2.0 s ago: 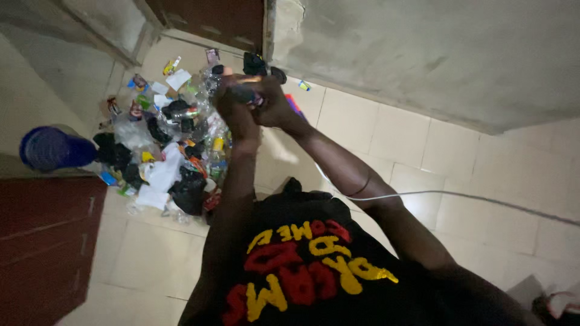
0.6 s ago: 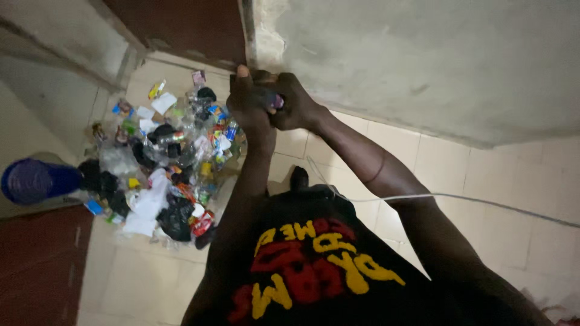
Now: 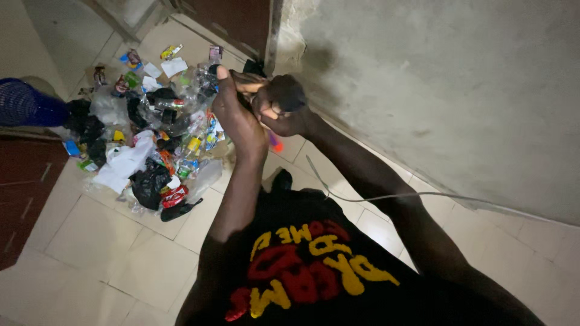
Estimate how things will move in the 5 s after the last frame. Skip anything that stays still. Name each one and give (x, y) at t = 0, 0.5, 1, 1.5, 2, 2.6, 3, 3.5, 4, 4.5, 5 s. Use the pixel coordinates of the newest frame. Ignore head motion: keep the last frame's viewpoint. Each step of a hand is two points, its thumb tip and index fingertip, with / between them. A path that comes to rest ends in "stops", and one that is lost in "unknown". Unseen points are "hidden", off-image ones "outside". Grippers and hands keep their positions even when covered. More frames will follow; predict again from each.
broom with blue floral handle and purple-orange head: (275, 116) (291, 97) (268, 96) (248, 66) (267, 64) (286, 31) (284, 27) (261, 45) (238, 3) outside outside
small crumpled black plastic bag: (254, 69) (254, 69) (282, 121) (280, 119) stops
left hand: (221, 76)/(256, 87) (218, 81)/(252, 77) (215, 46)/(244, 60) (202, 30)/(235, 55) (213, 22)/(247, 12) outside outside (225, 1)/(243, 5) outside outside outside
right hand: (255, 116)/(268, 116) (274, 96)/(293, 96) (243, 95)/(238, 78) (221, 64)/(241, 63) (251, 56)/(251, 53) (250, 19)/(253, 8) (252, 31)/(251, 13) (235, 50)/(227, 33) (213, 16)/(217, 4) outside outside

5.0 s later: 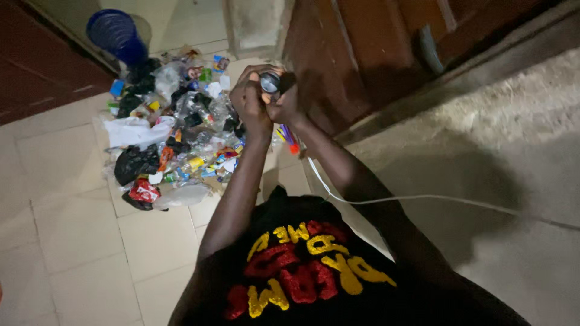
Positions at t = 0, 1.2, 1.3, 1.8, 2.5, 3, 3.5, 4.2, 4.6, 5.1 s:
broom with blue floral handle and purple-orange head: (277, 113) (265, 118) (258, 119) (185, 148) (138, 193) (151, 211) (171, 246) outside outside outside
left hand: (255, 75)/(273, 75) (268, 115)/(275, 84) (260, 118)/(269, 91) (144, 140)/(179, 92) (90, 198)/(102, 166) (114, 208)/(112, 188) (139, 259)/(150, 245) outside outside outside
right hand: (258, 93)/(262, 90) (296, 106)/(303, 98) (286, 104)/(295, 97) (189, 136)/(205, 126) (144, 178)/(143, 175) (159, 184)/(166, 190) (184, 246)/(192, 241) outside outside outside

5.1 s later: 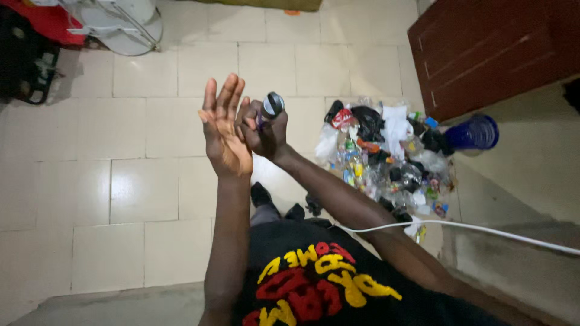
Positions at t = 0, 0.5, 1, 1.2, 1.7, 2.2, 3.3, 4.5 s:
broom with blue floral handle and purple-orange head: (263, 125) (233, 127) (190, 148) (178, 157) (111, 161) (0, 133) outside outside
left hand: (200, 116)/(210, 80) (150, 121)/(183, 87) (116, 164)/(148, 122) (102, 184)/(130, 135) (12, 223)/(29, 152) outside outside outside
right hand: (239, 119)/(253, 126) (213, 125)/(228, 128) (173, 163)/(186, 162) (166, 177)/(179, 167) (94, 183)/(106, 175) outside outside outside

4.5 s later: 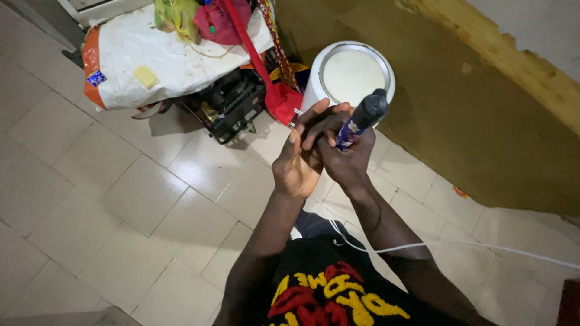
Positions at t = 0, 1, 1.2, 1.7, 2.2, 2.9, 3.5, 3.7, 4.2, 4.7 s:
broom with blue floral handle and purple-orange head: (340, 145) (279, 12) outside outside outside outside outside outside stops
left hand: (292, 136)/(325, 103) outside outside outside outside outside outside outside outside outside
right hand: (321, 135)/(331, 141) (268, 6)/outside outside outside outside outside outside outside outside outside

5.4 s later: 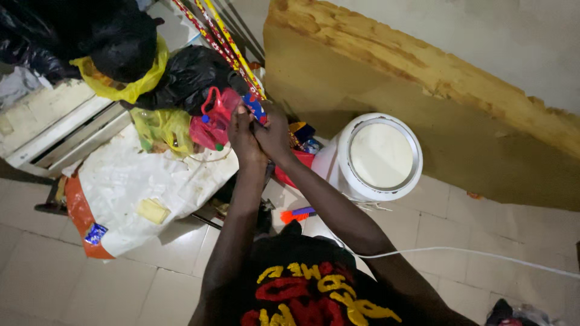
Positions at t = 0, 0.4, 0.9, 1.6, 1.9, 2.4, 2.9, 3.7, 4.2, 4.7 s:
broom with blue floral handle and purple-orange head: (276, 152) (270, 153) (271, 129) (263, 97) (264, 94) (271, 96) (305, 109) (343, 137) (361, 151) (419, 189)
red long-handled dustpan: (234, 131) (234, 131) (234, 131) (234, 131) (240, 90) (258, 96) (284, 65) (324, 120) (327, 158) (376, 179)
left hand: (241, 109)/(246, 100) (235, 111)/(240, 101) (232, 74)/(238, 64) (211, 42)/(209, 40) (220, 58)/(214, 58) (253, 81)/(249, 75) (287, 41)/(284, 25) (321, 136)/(330, 113) (330, 164)/(331, 161) (378, 185)/(379, 181)
right hand: (253, 117)/(251, 103) (248, 117)/(246, 107) (247, 84)/(243, 75) (225, 49)/(221, 46) (224, 43)/(220, 39) (247, 54)/(242, 51) (291, 80)/(301, 62) (327, 106)/(330, 100) (342, 133)/(351, 140) (404, 167)/(414, 155)

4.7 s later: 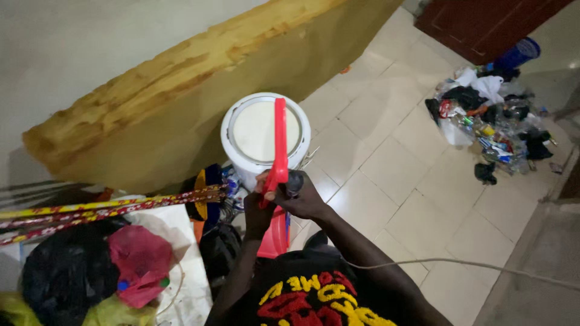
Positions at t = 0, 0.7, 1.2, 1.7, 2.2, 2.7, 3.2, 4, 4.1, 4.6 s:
broom with blue floral handle and purple-orange head: (292, 192) (411, 135) (467, 103) (457, 91) (496, 66) (573, 58) outside outside outside outside
red long-handled dustpan: (272, 195) (365, 141) (410, 117) (428, 88) (457, 70) (517, 54) (545, 60) (569, 56) outside outside
left hand: (277, 196)/(274, 192) (375, 145)/(371, 136) (424, 117)/(421, 113) (455, 74)/(462, 48) (490, 54)/(502, 30) (572, 31)/(573, 10) outside outside outside outside
right hand: (267, 198)/(260, 182) (388, 136)/(382, 119) (468, 81)/(453, 80) (459, 72)/(462, 65) (509, 44)/(509, 40) outside outside outside outside outside

